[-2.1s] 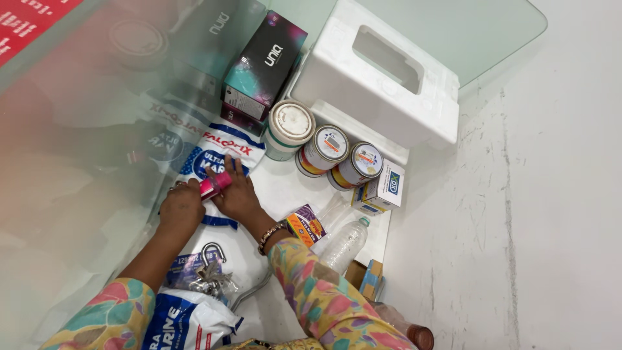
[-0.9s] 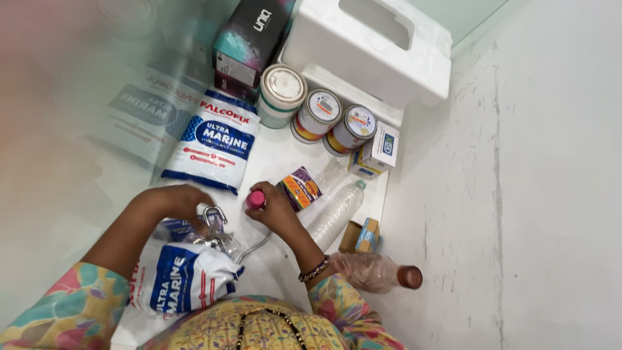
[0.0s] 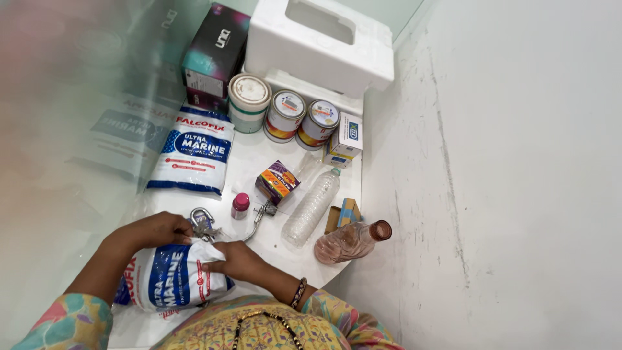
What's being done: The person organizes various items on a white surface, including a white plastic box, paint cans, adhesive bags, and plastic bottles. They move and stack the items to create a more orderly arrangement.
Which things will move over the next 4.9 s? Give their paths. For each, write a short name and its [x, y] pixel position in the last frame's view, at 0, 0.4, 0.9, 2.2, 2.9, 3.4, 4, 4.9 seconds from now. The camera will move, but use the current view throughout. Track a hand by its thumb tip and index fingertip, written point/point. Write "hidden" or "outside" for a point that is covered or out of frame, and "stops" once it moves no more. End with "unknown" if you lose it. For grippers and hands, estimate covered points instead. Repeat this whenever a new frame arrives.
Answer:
white and blue Falcofix adhesive bag: [175, 276] [189, 247] [199, 149] [179, 130] [186, 112] [186, 57] [205, 32] [204, 12]
left hand: [189, 245]/[192, 239] [179, 247]/[193, 221] [192, 172]/[191, 164] [186, 150]/[180, 128] [157, 147]/[167, 150] [169, 85]/[164, 77] [192, 48]/[181, 39] [188, 54]/[164, 30]
right hand: [203, 270]/[207, 254] [197, 238]/[198, 226] [201, 104]/[218, 79] [191, 140]/[213, 136] [196, 123]/[212, 110] [206, 72]/[220, 61] [204, 84]/[222, 72] [234, 103]/[258, 95]

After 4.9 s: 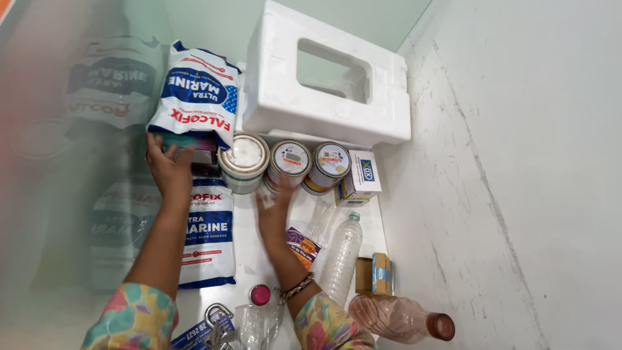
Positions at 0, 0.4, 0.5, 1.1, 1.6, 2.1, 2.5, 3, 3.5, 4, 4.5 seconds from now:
white and blue Falcofix adhesive bag: [197, 94] [193, 108] [195, 110] [185, 126] [195, 149] [196, 208] [194, 248] [200, 247] [205, 300] stops
large white box with cutout: [328, 80] [328, 80] [329, 90] [317, 88] [315, 97] [324, 114] stops
small purple and orange box: [301, 249] [301, 249] [301, 249] [301, 249] [301, 249] [301, 249] [301, 249] [301, 249] [296, 274] [296, 273] [280, 279]
left hand: [191, 149]/[156, 130] [202, 167]/[200, 140] [214, 160]/[224, 139] [180, 143]/[183, 144] [177, 159]/[179, 159] [167, 202]/[172, 199] [204, 255]/[203, 240] [197, 254]/[190, 231] [233, 261]/[215, 229] [249, 274]/[228, 227] [255, 288]/[256, 244]
right hand: [257, 191]/[282, 175] [364, 125]/[369, 155] [356, 118]/[366, 150] [330, 110]/[361, 138] [318, 123]/[349, 140] [250, 177]/[239, 179] [205, 235]/[224, 207] [198, 241]/[221, 215] [287, 293]/[302, 243] [290, 288]/[305, 244] [286, 296]/[296, 248]

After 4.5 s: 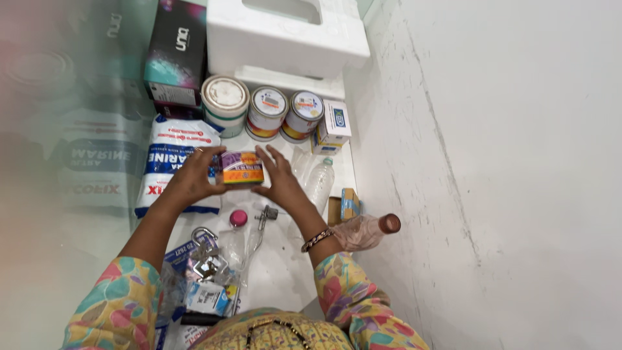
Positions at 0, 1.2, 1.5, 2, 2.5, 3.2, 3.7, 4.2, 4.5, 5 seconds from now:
small purple and orange box: [241, 168] [220, 155] [226, 157] [224, 152] [222, 152] [239, 175] [234, 179] [240, 188] [244, 193] [250, 205]
left hand: [225, 185]/[222, 147] [230, 184]/[204, 155] [225, 180]/[218, 156] [227, 175]/[212, 156] [224, 166]/[204, 162] [246, 207]/[234, 158] [240, 195]/[224, 158] [241, 191]/[227, 168] [241, 194]/[232, 177] [237, 198]/[239, 186]
right hand: [254, 193]/[259, 150] [230, 188]/[255, 150] [234, 180]/[254, 148] [231, 178]/[241, 145] [242, 179]/[242, 152] [240, 186]/[256, 162] [244, 208]/[238, 164] [245, 216]/[248, 172] [253, 207]/[256, 174] [255, 208]/[262, 196]

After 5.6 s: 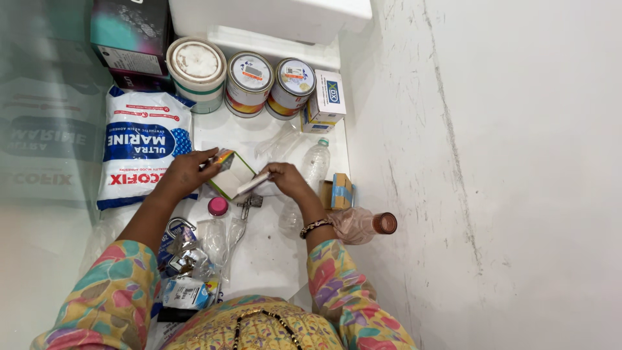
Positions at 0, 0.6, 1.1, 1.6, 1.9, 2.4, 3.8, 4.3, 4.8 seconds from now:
small purple and orange box: [234, 176] [241, 187] [245, 186] [242, 183] [242, 175] [242, 171] [244, 166] [238, 163] [238, 166]
left hand: [219, 167]/[218, 149] [224, 176]/[232, 174] [233, 194]/[229, 188] [232, 184]/[229, 174] [225, 178]/[225, 167] [225, 173]/[228, 160] [235, 170]/[240, 141] [223, 174]/[225, 143] [222, 164]/[221, 142]
right hand: [267, 175]/[258, 172] [264, 184]/[250, 175] [262, 182]/[257, 176] [246, 188]/[260, 172] [260, 174]/[262, 162] [263, 176]/[253, 152] [264, 158]/[265, 151] [259, 160]/[255, 155] [263, 158]/[248, 158]

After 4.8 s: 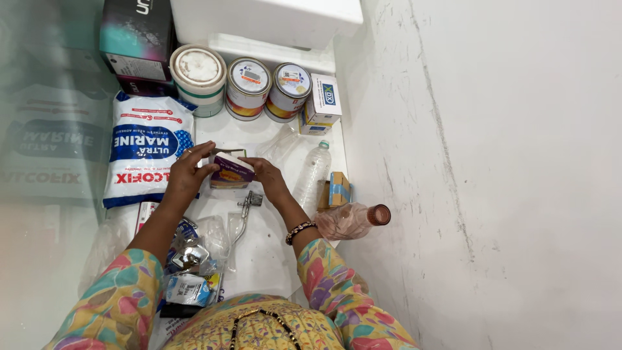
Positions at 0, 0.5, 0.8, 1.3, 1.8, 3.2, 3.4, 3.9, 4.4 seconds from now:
small purple and orange box: [231, 169] [225, 169] [225, 168] [225, 171] [222, 173] [178, 79] [184, 58] [214, 69] [214, 69]
left hand: [216, 167]/[213, 147] [219, 171]/[219, 154] [207, 168]/[216, 154] [219, 162]/[213, 149] [211, 152]/[210, 153] [182, 113]/[152, 57] [180, 92]/[169, 30] [167, 104]/[157, 63] [165, 238]/[155, 210]
right hand: [256, 161]/[241, 162] [237, 202]/[235, 173] [238, 165]/[240, 157] [234, 161]/[237, 152] [232, 155]/[234, 154] [240, 147]/[238, 148] [231, 158]/[229, 157] [228, 178]/[226, 174] [222, 270]/[217, 254]

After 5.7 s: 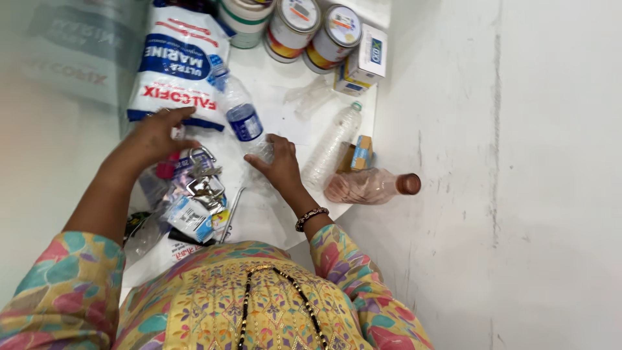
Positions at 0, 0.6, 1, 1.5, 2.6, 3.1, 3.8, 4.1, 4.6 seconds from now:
small bottle with blue label: [243, 117] [300, 110] [440, 17] outside [396, 109] [479, 69] stops
clear bottle with green neck: [331, 146] [331, 146] [331, 146] [331, 146] [331, 146] [363, 133] [361, 88] [395, 72] outside
pinkish brown plastic bottle: [369, 187] [369, 187] [369, 187] [369, 187] [369, 187] [369, 187] [373, 149] [381, 141] [381, 141]
left hand: [196, 146]/[194, 107] [275, 141]/[277, 105] [261, 119]/[258, 71] [255, 125]/[264, 84] [303, 138]/[307, 121] [350, 173]/[333, 138] [334, 144]/[321, 103] [338, 121]/[337, 71] [310, 117]/[317, 86]
right hand: [245, 161]/[267, 136] [279, 133]/[296, 91] [423, 28]/[448, 15] [476, 12]/[487, 0] [364, 115]/[367, 83] [428, 131]/[439, 111] [394, 143]/[400, 126] [409, 77]/[460, 27] outside

